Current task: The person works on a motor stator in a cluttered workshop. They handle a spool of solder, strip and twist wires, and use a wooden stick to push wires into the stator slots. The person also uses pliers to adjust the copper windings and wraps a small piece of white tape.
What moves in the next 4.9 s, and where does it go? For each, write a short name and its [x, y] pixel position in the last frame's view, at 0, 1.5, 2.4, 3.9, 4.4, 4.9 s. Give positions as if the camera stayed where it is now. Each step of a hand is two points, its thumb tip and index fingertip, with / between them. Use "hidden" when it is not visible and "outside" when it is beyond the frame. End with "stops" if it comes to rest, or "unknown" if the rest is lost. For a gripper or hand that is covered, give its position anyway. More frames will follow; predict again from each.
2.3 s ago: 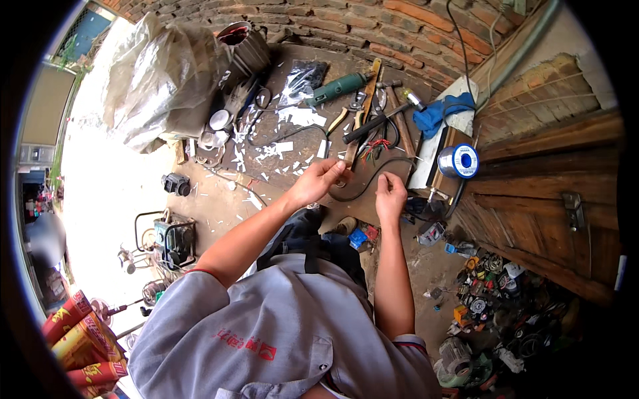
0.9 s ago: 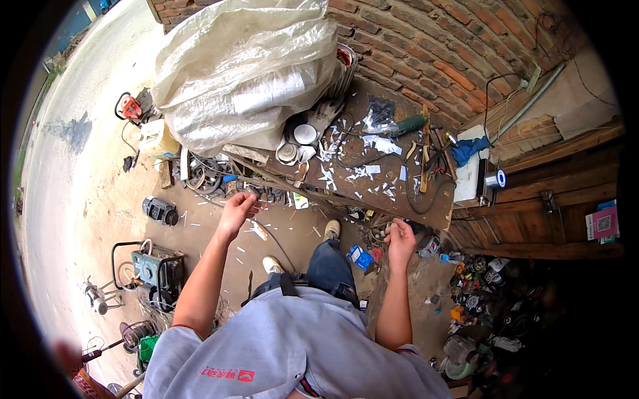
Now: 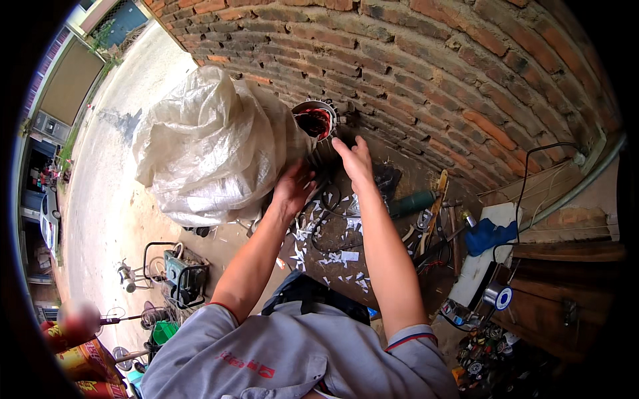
motor stator with red copper windings: [316, 128] [330, 147] [345, 287] [344, 256] stops
left hand: [296, 161]/[302, 161] [305, 147]/[318, 145] [325, 304]/[318, 262] [307, 238]/[314, 227] [318, 254]/[320, 237] [322, 251]/[331, 240]
right hand: [334, 138]/[357, 136] [353, 141]/[354, 135] [375, 292]/[381, 274] [358, 284]/[377, 266] [357, 294]/[365, 284] [351, 296]/[356, 289]

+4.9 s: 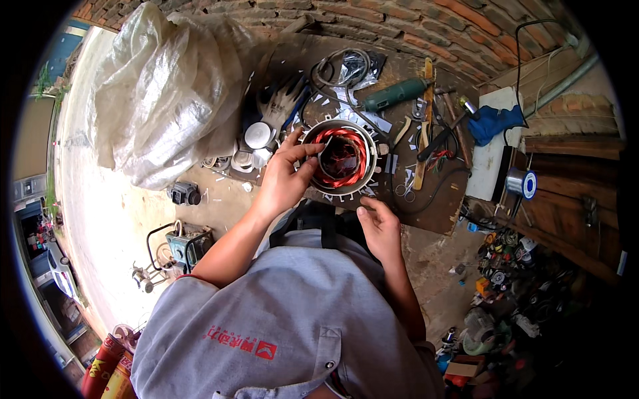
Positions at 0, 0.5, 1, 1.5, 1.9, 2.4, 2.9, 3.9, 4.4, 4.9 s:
long flat wooden stick: [425, 124] [425, 124] [424, 124] [413, 146] [397, 208] [454, 218] [458, 237] [447, 204] [451, 212] [462, 181]
left hand: [312, 162]/[319, 146] [318, 161]/[329, 146] [293, 159]/[296, 148] [297, 159]/[300, 151] [301, 152]/[305, 144] [306, 158]/[309, 151] [308, 167]/[311, 157] [336, 211]/[336, 185] [337, 210]/[338, 182] [345, 211]/[356, 175]
right hand: [359, 210]/[363, 201] [353, 209]/[358, 199] [412, 180]/[426, 176] [390, 209]/[398, 212] [386, 250]/[386, 254] [430, 251]/[425, 253] [427, 213]/[398, 233] [423, 168]/[413, 203] [439, 173]/[421, 203] [440, 144]/[425, 179]

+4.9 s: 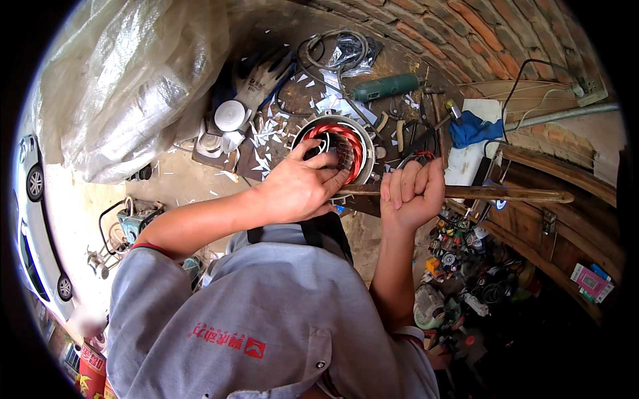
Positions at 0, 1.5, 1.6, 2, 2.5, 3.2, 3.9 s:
long flat wooden stick: [449, 193] [486, 132] [487, 134] [489, 168] [496, 217] [455, 262] [477, 256]
left hand: [330, 210]/[345, 173] [338, 203]/[342, 172] [339, 203]/[343, 171] [341, 203]/[345, 171] [344, 195]/[352, 164] [338, 143]/[343, 123] [336, 139]/[333, 127]
right hand: [442, 160]/[423, 192] [397, 114]/[406, 158] [396, 121]/[404, 160] [432, 149]/[419, 172] [480, 183]/[447, 185] [432, 203]/[400, 193] [479, 212]/[435, 214]

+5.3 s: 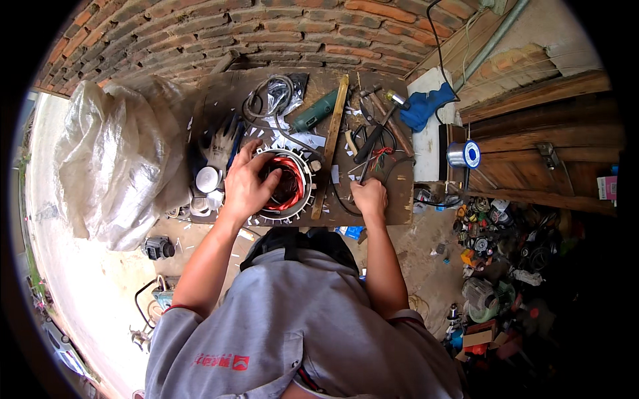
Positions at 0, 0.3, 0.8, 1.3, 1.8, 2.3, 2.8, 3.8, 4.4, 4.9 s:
long steel scissors: [363, 177] [364, 193] [379, 176] [296, 136] [267, 144] [243, 150] [231, 127] [241, 130] [269, 110] [300, 121]
left hand: [275, 174]/[270, 155] [273, 175]/[273, 156] [276, 171]/[275, 155] [268, 166]/[271, 158] [266, 166]/[267, 155] [268, 163]/[266, 150] [269, 166]/[268, 155] [271, 165]/[270, 155] [272, 166]/[272, 157] [280, 169]/[287, 151]
right hand: [357, 182]/[362, 188] [366, 201]/[360, 198] [369, 198]/[384, 157] [304, 125]/[305, 127] [268, 152]/[274, 142] [254, 154]/[257, 145] [245, 138]/[258, 132] [253, 139]/[262, 134] [273, 113]/[282, 114] [297, 123]/[302, 125]

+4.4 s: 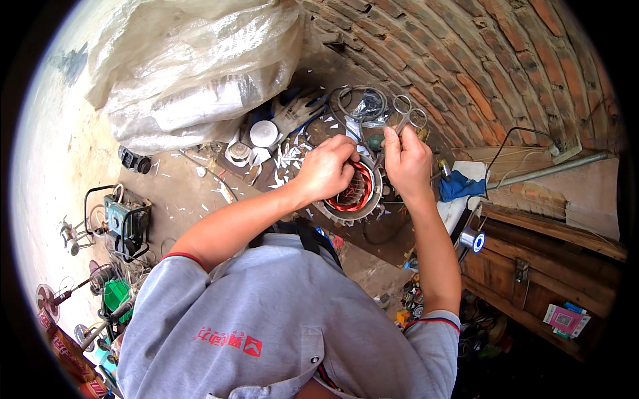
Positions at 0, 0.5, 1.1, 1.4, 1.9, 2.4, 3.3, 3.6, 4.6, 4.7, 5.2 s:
long flat wooden stick: [422, 135] [422, 135] [422, 135] [422, 135] [429, 178] [509, 230] [494, 217] [490, 214] [485, 211] [489, 194] [482, 174]
long steel scissors: [397, 130] [420, 158] [376, 219] [382, 207] [380, 211] [379, 217] stops
left hand: [346, 165]/[351, 159] [351, 173]/[366, 162] [352, 170]/[360, 160] [348, 171]/[358, 162] [364, 185]/[367, 174] [366, 184]/[362, 170] [374, 182]/[367, 156] [374, 182]/[362, 160] [369, 183]/[355, 157] stops
right hand: [388, 130]/[392, 135] [406, 154]/[406, 157] [377, 215]/[378, 225] [380, 205]/[384, 210] [356, 188]/[368, 193] [439, 201]/[440, 193] [470, 177]/[457, 157] [501, 198]/[489, 184] [448, 186]/[453, 190] [456, 168]/[456, 180] [449, 144]/[448, 168]

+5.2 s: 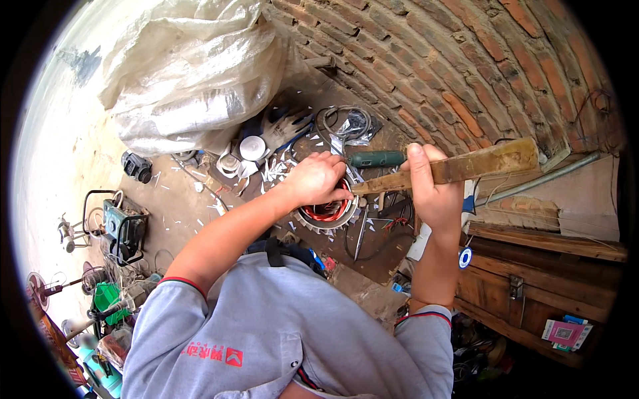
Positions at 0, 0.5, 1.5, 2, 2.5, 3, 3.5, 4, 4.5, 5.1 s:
long flat wooden stick: [444, 172] [450, 169] [427, 140] [470, 188] [471, 222] [449, 231] [422, 175] [404, 179] [393, 159] [374, 167]
left hand: [348, 196]/[337, 172] [347, 202]/[335, 174] [342, 203]/[337, 166] [338, 206]/[338, 174] [329, 210]/[347, 189] [279, 183]/[278, 169] [310, 191]/[305, 163] [312, 192]/[312, 167] [317, 217]/[302, 167] [316, 234]/[302, 165]
right hand: [413, 147]/[416, 173] [417, 153]/[399, 184] [359, 156]/[366, 181] [403, 172]/[406, 197] [442, 198]/[433, 223] [453, 238]/[429, 206] [363, 183]/[354, 165] [396, 164]/[390, 192] [364, 165]/[369, 192] [326, 178]/[330, 198]

